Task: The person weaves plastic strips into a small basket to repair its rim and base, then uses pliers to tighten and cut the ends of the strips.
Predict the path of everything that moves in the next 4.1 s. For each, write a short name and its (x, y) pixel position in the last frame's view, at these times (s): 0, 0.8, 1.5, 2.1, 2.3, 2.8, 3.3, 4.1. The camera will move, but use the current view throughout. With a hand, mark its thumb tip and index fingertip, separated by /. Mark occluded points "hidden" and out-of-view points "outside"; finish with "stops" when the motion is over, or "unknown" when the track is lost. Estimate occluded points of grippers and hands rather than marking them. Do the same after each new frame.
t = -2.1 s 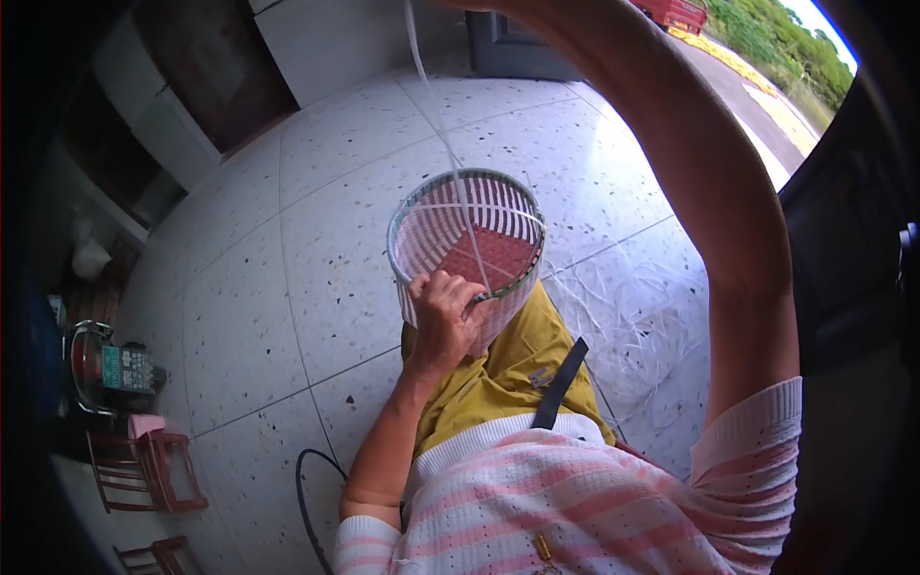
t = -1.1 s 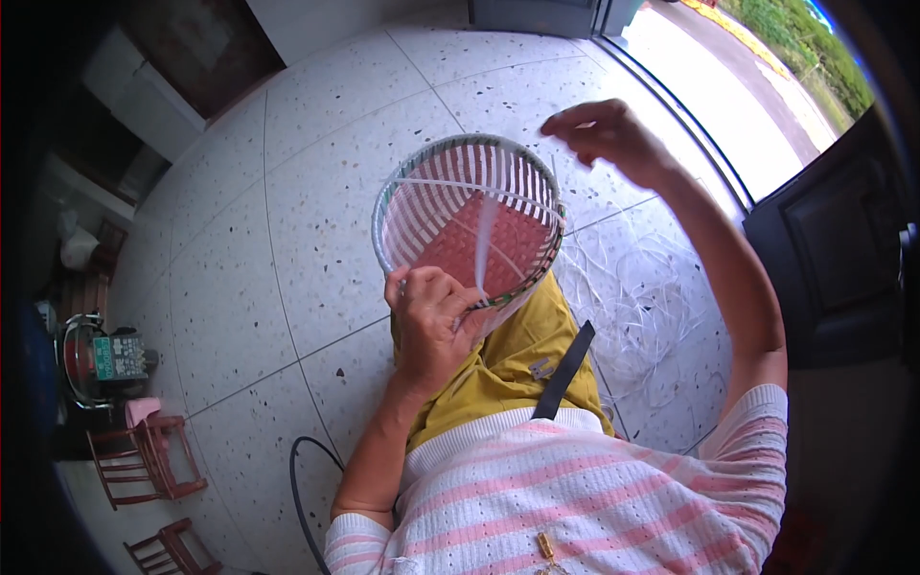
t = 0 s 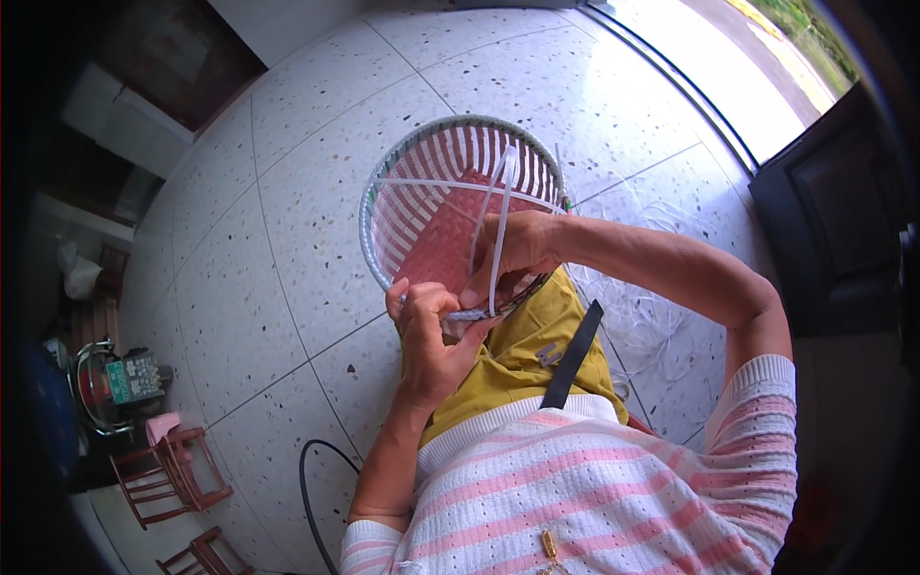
pink and white woven basket: (463, 220) (464, 220) (455, 218) (444, 218) (433, 219) (438, 221) (442, 219) (445, 219)
white plastic strip: (506, 201) (495, 185) (437, 189) (455, 291) (556, 371) (487, 249) (526, 187) (484, 170)
left hand: (493, 322)/(458, 305) (487, 312)/(443, 287) (479, 292)/(453, 275) (469, 264)/(438, 248) (463, 247)/(433, 227) (463, 266)/(452, 256) (460, 268)/(449, 265) (469, 274)/(455, 261)
right hand: (474, 305)/(468, 297) (465, 301)/(475, 294) (468, 253)/(477, 253) (549, 361)/(547, 349) (777, 471)/(775, 446) (844, 101)/(813, 43) (542, 136)/(539, 133) (465, 248)/(466, 242)

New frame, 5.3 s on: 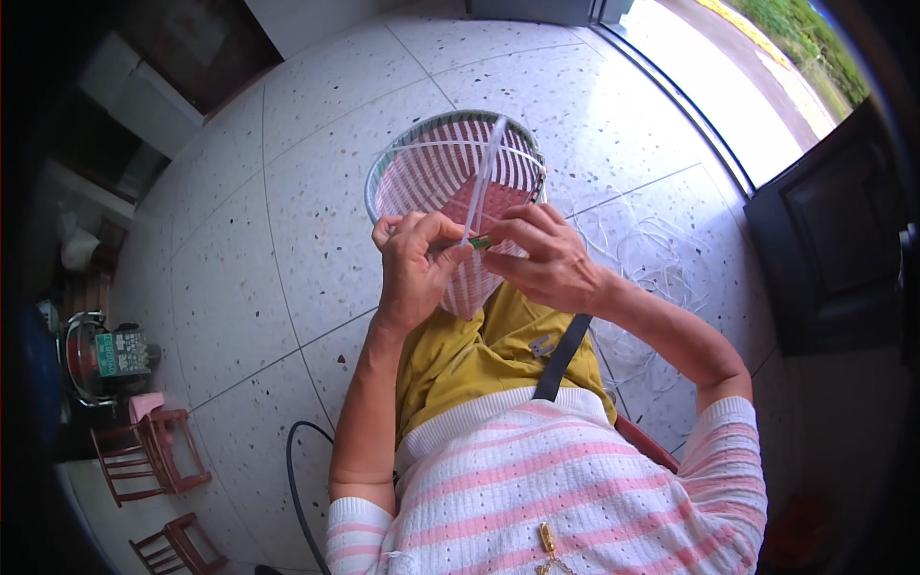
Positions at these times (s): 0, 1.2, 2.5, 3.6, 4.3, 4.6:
pink and white woven basket: (457, 200) (464, 203) (460, 206) (474, 204) stops
white plastic strip: (486, 170) (468, 122) (491, 130) (558, 236) (568, 258) (565, 257)
left hand: (472, 249)/(460, 239) (498, 268)/(478, 253) (489, 272)/(475, 261) (503, 303)/(481, 294) (501, 317)/(484, 305) (499, 318)/(479, 302)

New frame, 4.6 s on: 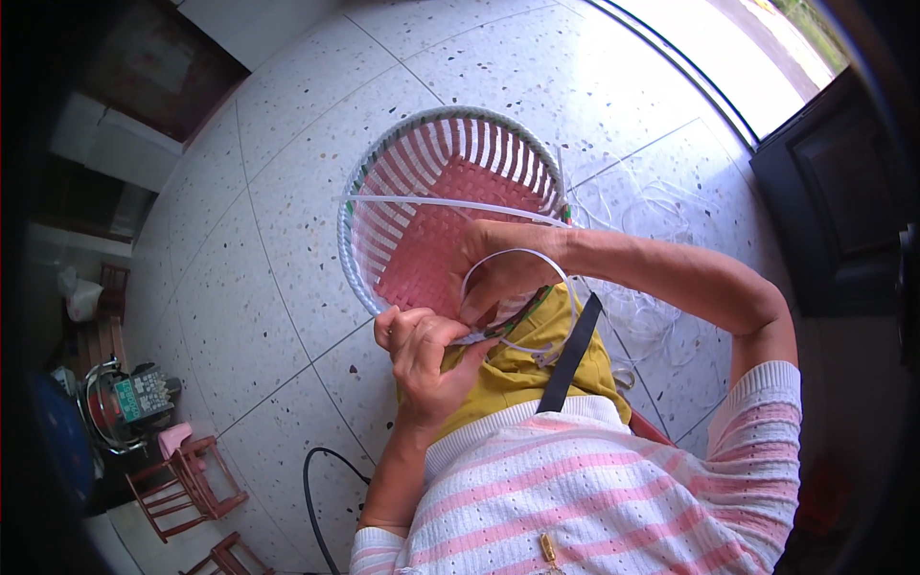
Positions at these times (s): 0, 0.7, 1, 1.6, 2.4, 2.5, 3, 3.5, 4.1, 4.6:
white plastic strip: (558, 267) (533, 267) (529, 258) (533, 326) (488, 303) (490, 303) (466, 273) (429, 216) (435, 247) (551, 408)
left hand: (492, 340)/(465, 333) (476, 332)/(456, 323) (470, 331)/(455, 321) (471, 326)/(450, 315) (477, 323)/(448, 310) (479, 322)/(449, 308) (462, 302)/(446, 286) (471, 301)/(450, 289) (463, 285)/(437, 272) (463, 264)/(438, 254)
right hand: (472, 319)/(471, 320) (470, 310)/(465, 307) (467, 308)/(462, 301) (467, 316)/(469, 306) (463, 305)/(470, 297) (468, 306)/(473, 300) (494, 344)/(480, 337) (449, 251)/(449, 242) (495, 342)/(475, 336) (706, 539)/(706, 518)

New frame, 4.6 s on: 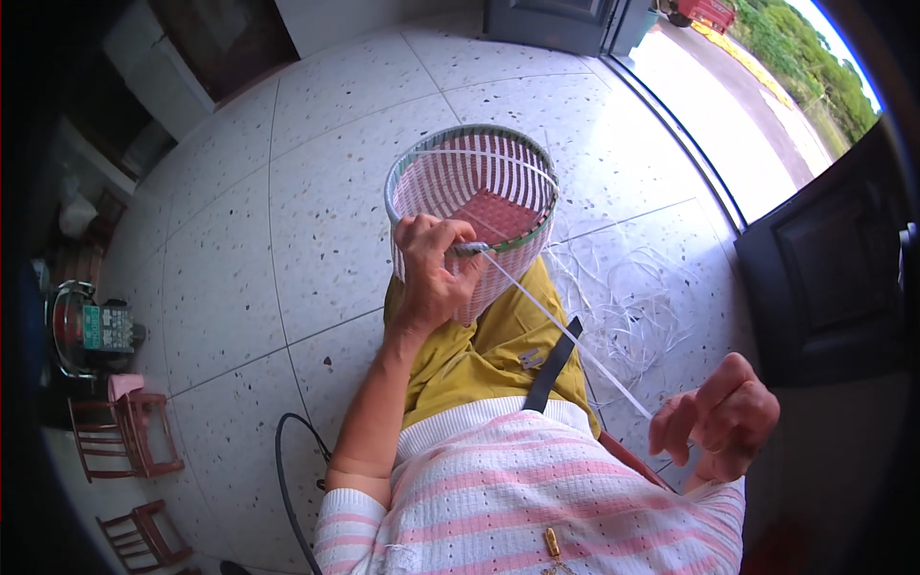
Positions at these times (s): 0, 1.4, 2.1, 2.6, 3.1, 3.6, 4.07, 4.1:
white plastic strip: (568, 333) (512, 208) (517, 178) (510, 216) (520, 223) (523, 230) (530, 235) (533, 235)
left hand: (485, 252)/(468, 238) (472, 261)/(462, 262) (479, 279)/(472, 261) (484, 279)/(480, 260) (482, 280)/(478, 263) (474, 279)/(476, 259) (483, 279)/(475, 263) (485, 279)/(475, 263)
right hand: (703, 458)/(700, 436) (555, 183)/(548, 169) (558, 115)/(554, 106) (491, 219)/(489, 219) (483, 245)/(479, 246) (483, 254)/(484, 250) (490, 264)/(486, 257) (489, 263)/(486, 258)

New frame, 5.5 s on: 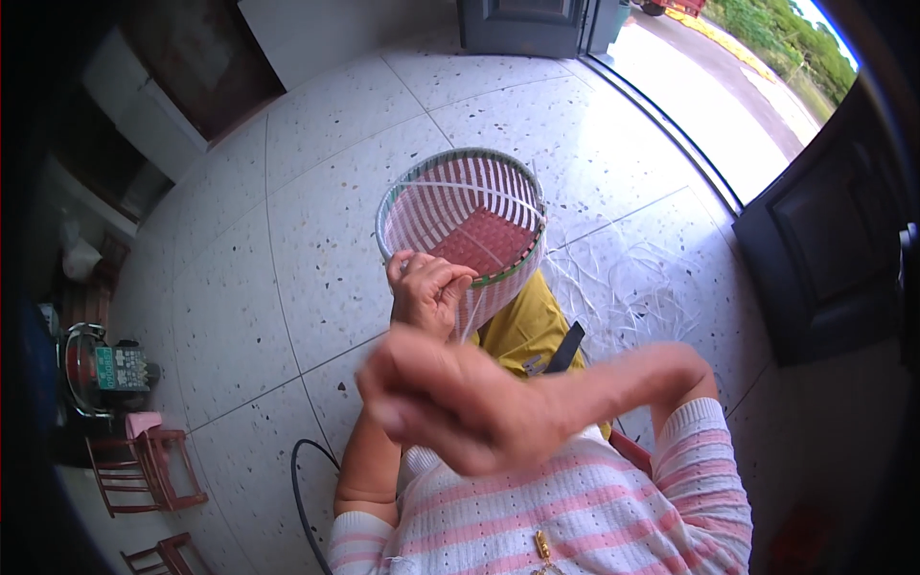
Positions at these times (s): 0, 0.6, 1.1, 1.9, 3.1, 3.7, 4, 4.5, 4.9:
white plastic strip: (466, 316) (457, 262) (454, 237) (395, 322) (486, 250) (495, 285) (493, 291) (503, 291) (524, 287)
left hand: (472, 279)/(471, 275) (475, 310)/(465, 277) (479, 294)/(472, 286) (472, 305)/(470, 289) (488, 310)/(471, 302) (492, 333)/(470, 316) (490, 334)/(471, 315) (491, 332)/(468, 312) (494, 327)/(467, 312)
right hand: (375, 405)/(381, 392) (251, 295)/(261, 302) (362, 91)/(367, 109) (459, 160)/(441, 143) (470, 230)/(472, 234) (478, 291)/(474, 280) (478, 296)/(477, 285) (475, 304)/(474, 295) (483, 311)/(482, 301)

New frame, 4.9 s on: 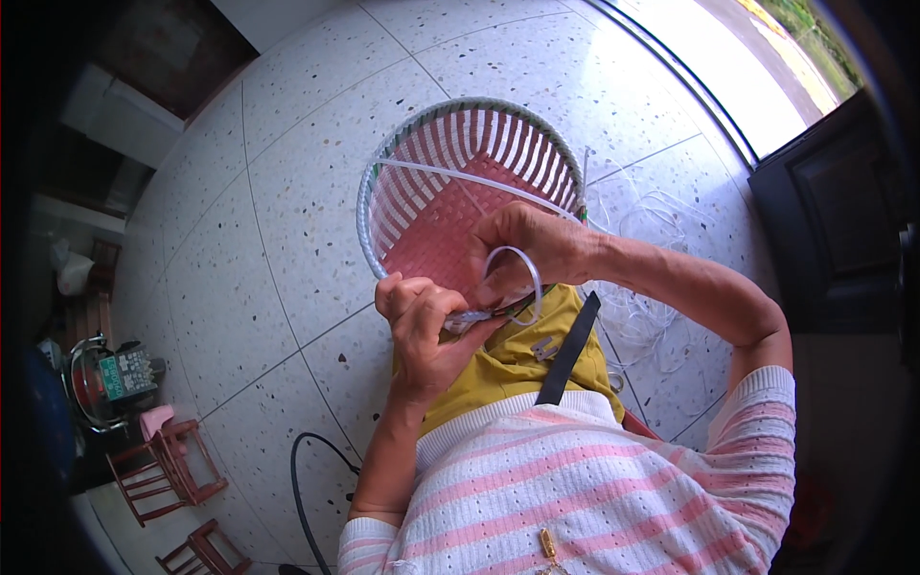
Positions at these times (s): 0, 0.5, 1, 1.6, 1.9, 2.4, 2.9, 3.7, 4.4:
white plastic strip: (535, 273) (545, 294) (550, 309) (549, 323) (545, 330) (542, 319) stops
left hand: (499, 319)/(467, 308) (503, 332)/(472, 324) (500, 338)/(473, 333) (503, 344)/(472, 336) (501, 350)/(472, 336) (490, 353)/(472, 340) (482, 350)/(472, 345) (489, 349)/(463, 339) (488, 346)/(463, 334)
right hand: (486, 304)/(484, 291) (487, 299)/(495, 289) (496, 311)/(498, 300) (492, 315)/(495, 304) (495, 325)/(496, 315) (494, 328)/(490, 314) (493, 332)/(490, 317) (491, 330)/(487, 319) (489, 330)/(482, 318)

